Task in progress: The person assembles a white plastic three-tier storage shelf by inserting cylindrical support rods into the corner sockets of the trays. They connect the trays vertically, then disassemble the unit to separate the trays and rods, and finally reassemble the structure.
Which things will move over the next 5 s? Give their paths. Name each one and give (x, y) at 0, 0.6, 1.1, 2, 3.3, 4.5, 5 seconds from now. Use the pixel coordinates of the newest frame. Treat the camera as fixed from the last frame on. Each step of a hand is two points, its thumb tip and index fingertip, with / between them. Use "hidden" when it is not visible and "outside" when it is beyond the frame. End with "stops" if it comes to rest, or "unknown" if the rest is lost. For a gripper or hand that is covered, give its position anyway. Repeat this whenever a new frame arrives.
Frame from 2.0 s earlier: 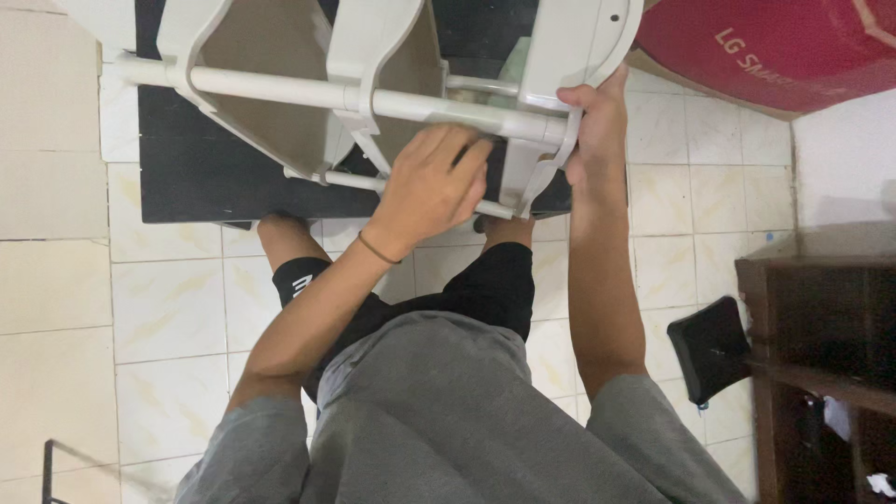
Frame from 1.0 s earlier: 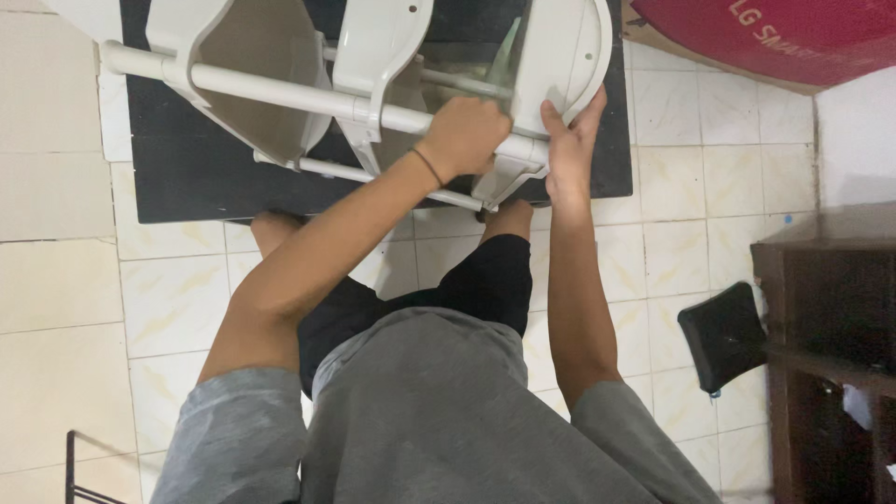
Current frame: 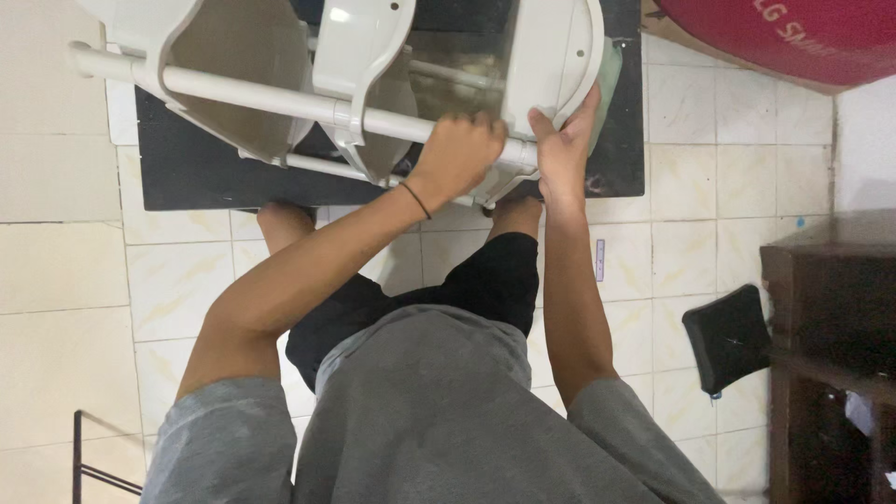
white plastic tiered shelf unit: (273, 77) (252, 84) (258, 81) (261, 77) (260, 46) (296, 57) (354, 5)
white plastic tray: (549, 77) (533, 80) (527, 79) (551, 75) (552, 96) stops
white cylindrical support rod: (448, 196) (421, 187) (421, 192) (422, 192) (397, 162) (444, 169) (536, 55)
white cylindrical support rod: (445, 136) (421, 133) (424, 140) (431, 143) (414, 145) (300, 68) (173, 26)
left hand: (477, 150)/(484, 138) (460, 151)/(461, 139) (463, 163)/(460, 150) (468, 162)/(466, 152) (393, 134)/(352, 106) (293, 58)/(226, 43) (227, 37)/(232, 56)
right hand: (533, 117)/(585, 72) (525, 126)/(570, 74) (516, 125)/(561, 81) (534, 120)/(590, 80) (475, 162)/(494, 122) (424, 145)/(416, 134) (502, 45)/(505, 31)

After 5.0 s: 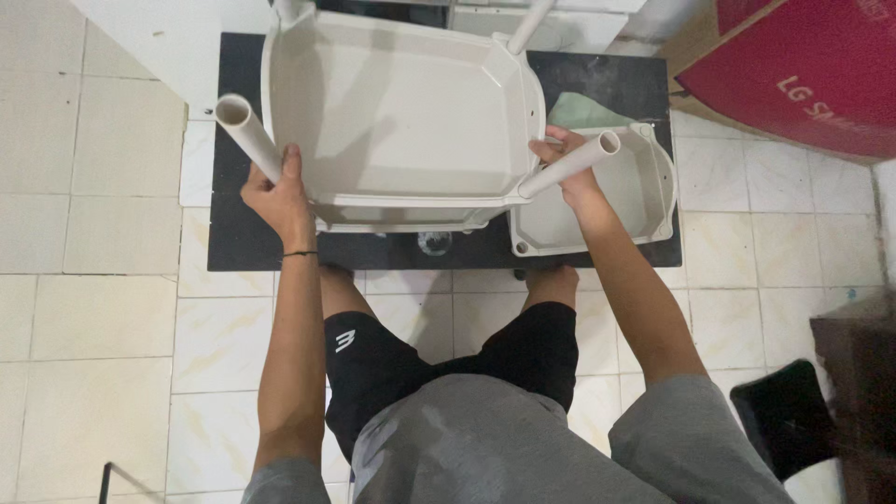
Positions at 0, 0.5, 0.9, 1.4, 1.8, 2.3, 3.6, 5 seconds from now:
white plastic tiered shelf unit: (403, 115) (400, 120) (397, 125) (398, 130) (394, 128) (383, 115) stops
white plastic tray: (599, 192) (599, 192) (589, 199) (591, 199) (591, 199) (591, 199) (601, 135) (544, 159)
white cylindrical support rod: (567, 165) (546, 156) (547, 159) (544, 160) (536, 168) (537, 153) stops
white cylindrical support rod: (253, 140) (249, 150) (248, 159) (255, 157) (246, 147) stops
light green cloth: (582, 112) (582, 112) (582, 112) (582, 112) (582, 112) (582, 112) hidden (639, 193)
left hand: (296, 147)/(297, 159) (291, 157)/(297, 168) (317, 190)/(273, 177) (316, 188)/(298, 174) (307, 181)/(294, 173) (315, 218)/(278, 212) (526, 217)/(526, 217) (504, 240)/(506, 240)
right hand: (533, 144)/(535, 131) (567, 186)/(566, 180) (557, 244)/(568, 250) (491, 204)/(520, 172) (482, 204)/(509, 179) (513, 221)/(534, 198) (628, 191)/(637, 177) (643, 232)/(643, 230)

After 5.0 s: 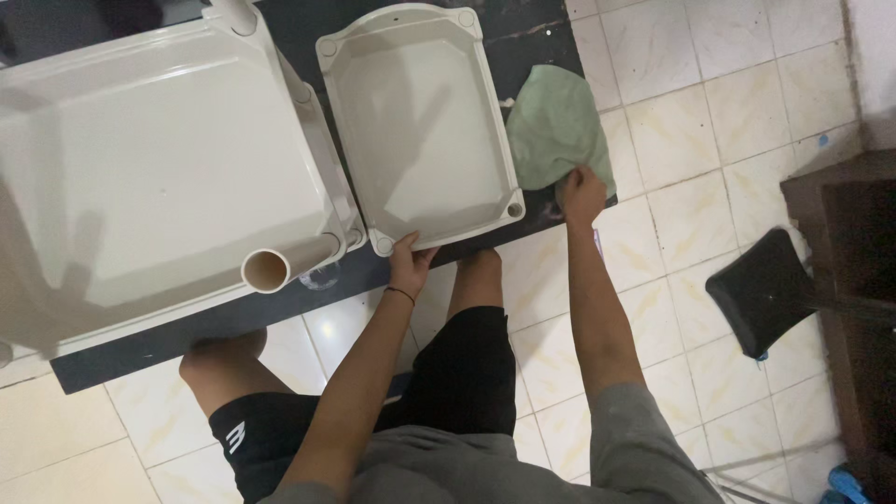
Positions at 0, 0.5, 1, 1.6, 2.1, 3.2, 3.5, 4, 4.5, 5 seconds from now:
white plastic tiered shelf unit: (154, 182) (154, 182) (154, 182) (154, 182) (156, 173) (161, 175) (153, 184) (150, 189) (134, 214) (139, 214)
white plastic tray: (420, 129) (417, 138) (416, 140) (412, 189) stops
white cylindrical support rod: (291, 260) (291, 260) (291, 260) (291, 260) (325, 222) (351, 194) (351, 187) (348, 180) (342, 183) (339, 170)
light green cloth: (557, 129) (553, 131) (547, 144) stops
left hand: (415, 229)/(420, 224) (411, 235)/(416, 233) (420, 237)/(429, 242) (315, 261)/(305, 276) (368, 215)/(342, 173) (365, 207)/(351, 187) (371, 210)/(356, 205) (379, 208)/(357, 205) (358, 229)/(326, 228) (362, 224)/(329, 217)
right hand: (575, 170)/(577, 165) (535, 173)/(536, 156) (466, 219)/(464, 188) (460, 200)/(464, 177) (297, 212)/(305, 203) (319, 178)/(352, 202) (323, 198)/(358, 207) (324, 200)/(359, 204) (319, 200)/(351, 204) (310, 164)/(338, 189)

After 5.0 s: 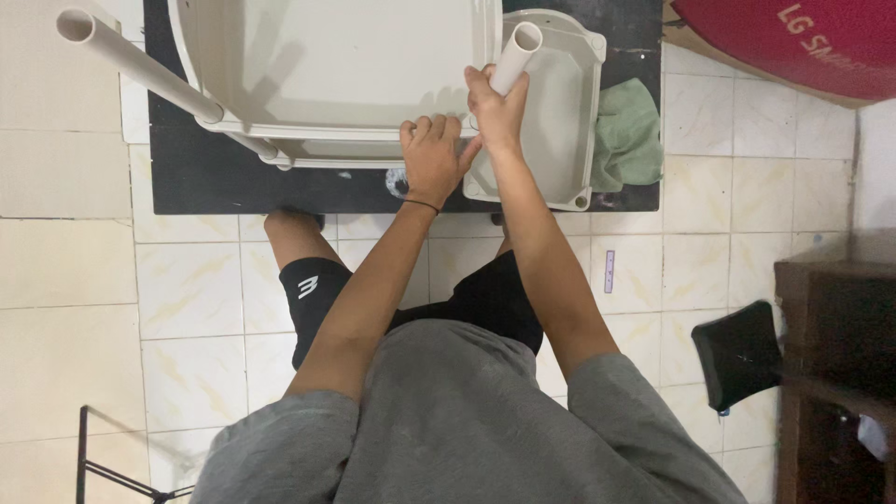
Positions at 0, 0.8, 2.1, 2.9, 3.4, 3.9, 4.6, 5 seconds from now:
white plastic tiered shelf unit: (336, 56) (332, 58) (329, 49) (329, 49) (329, 49) (330, 29) (383, 53) (383, 43)
white plastic tray: (543, 112) (543, 112) (524, 114) (556, 120) stops
white cylindrical support rod: (505, 73) (543, 56) (487, 142) hidden hidden hidden hidden hidden
white cylindrical support rod: (144, 67) (144, 67) (144, 67) (144, 67) (144, 67) (149, 67) (224, 110) (194, 107)
left hand: (480, 140)/(454, 126) (483, 134)/(452, 129) (462, 203)/(467, 183) (414, 183)/(415, 164) (277, 143)/(271, 138) (231, 90)/(205, 72) (292, 128)/(254, 100) (294, 107)/(249, 76)
right hand: (470, 69)/(484, 97) (500, 64)/(526, 86) (479, 141)/(493, 135) (496, 144)/(495, 140) (412, 139)/(406, 136) (383, 133)/(383, 106) (439, 159)/(440, 135) (230, 125)/(229, 79)

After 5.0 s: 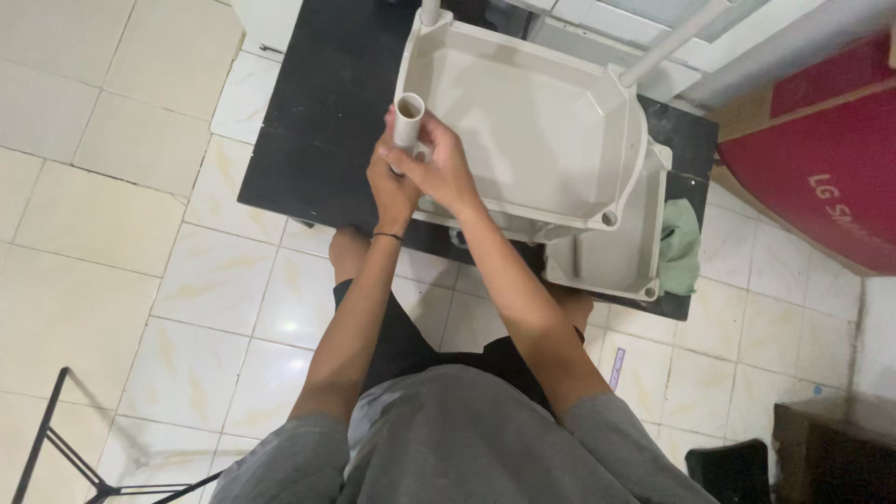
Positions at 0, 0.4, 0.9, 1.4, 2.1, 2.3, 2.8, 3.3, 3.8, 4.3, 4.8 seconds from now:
white cylindrical support rod: (405, 134) (406, 136) (404, 134) (402, 126) (422, 100) (461, 100) (625, 154) (696, 215) (608, 220) (566, 230) hidden
left hand: (419, 152)/(393, 119) (417, 154)/(406, 134) (413, 149)/(403, 128) (421, 154)/(400, 129) (411, 151)/(400, 127) (411, 159)/(400, 127) (537, 163)/(541, 137) (623, 216)/(638, 193) (587, 284)/(585, 248) (567, 281)/(561, 252) (533, 275)/(528, 252)
right hand: (385, 153)/(396, 118) (373, 138)/(395, 158) (371, 138)/(388, 142) (370, 133)/(396, 151) (395, 134)/(422, 78) (442, 143)/(467, 83) (593, 166)/(641, 129) (669, 221)/(710, 201) (594, 242)/(607, 234) (554, 247)/(568, 238) (559, 249)/(570, 234)

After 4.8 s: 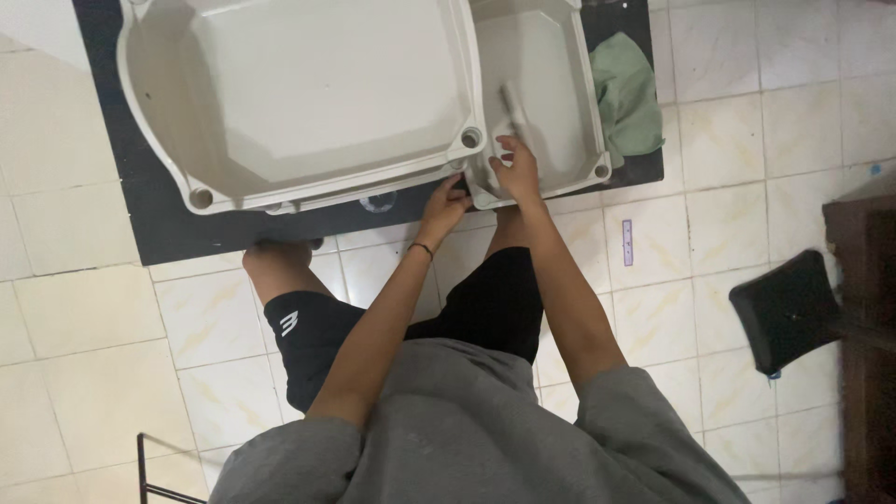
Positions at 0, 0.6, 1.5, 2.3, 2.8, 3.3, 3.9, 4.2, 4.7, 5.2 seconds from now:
white plastic tiered shelf unit: (301, 81) (301, 81) (281, 124) (328, 105) (320, 115) (315, 131) (302, 123) (312, 116) (287, 103) (288, 110)
left hand: (470, 199)/(460, 174) (170, 141)/(123, 129) (262, 233)/(234, 211) (331, 227)/(330, 226) (258, 154)/(251, 124) (320, 231)/(290, 190) (362, 213)/(326, 203) (296, 170)/(275, 161) (319, 175)/(290, 166) (337, 178)/(316, 174)
right hand: (490, 158)/(497, 135) (420, 165)/(435, 153) (392, 142)/(431, 105) (440, 101)/(447, 83) (414, 185)/(448, 153) (461, 165)/(464, 116) (470, 56)/(487, 29) (447, 180)/(456, 161) (436, 150)/(449, 113) (450, 134)/(447, 100)

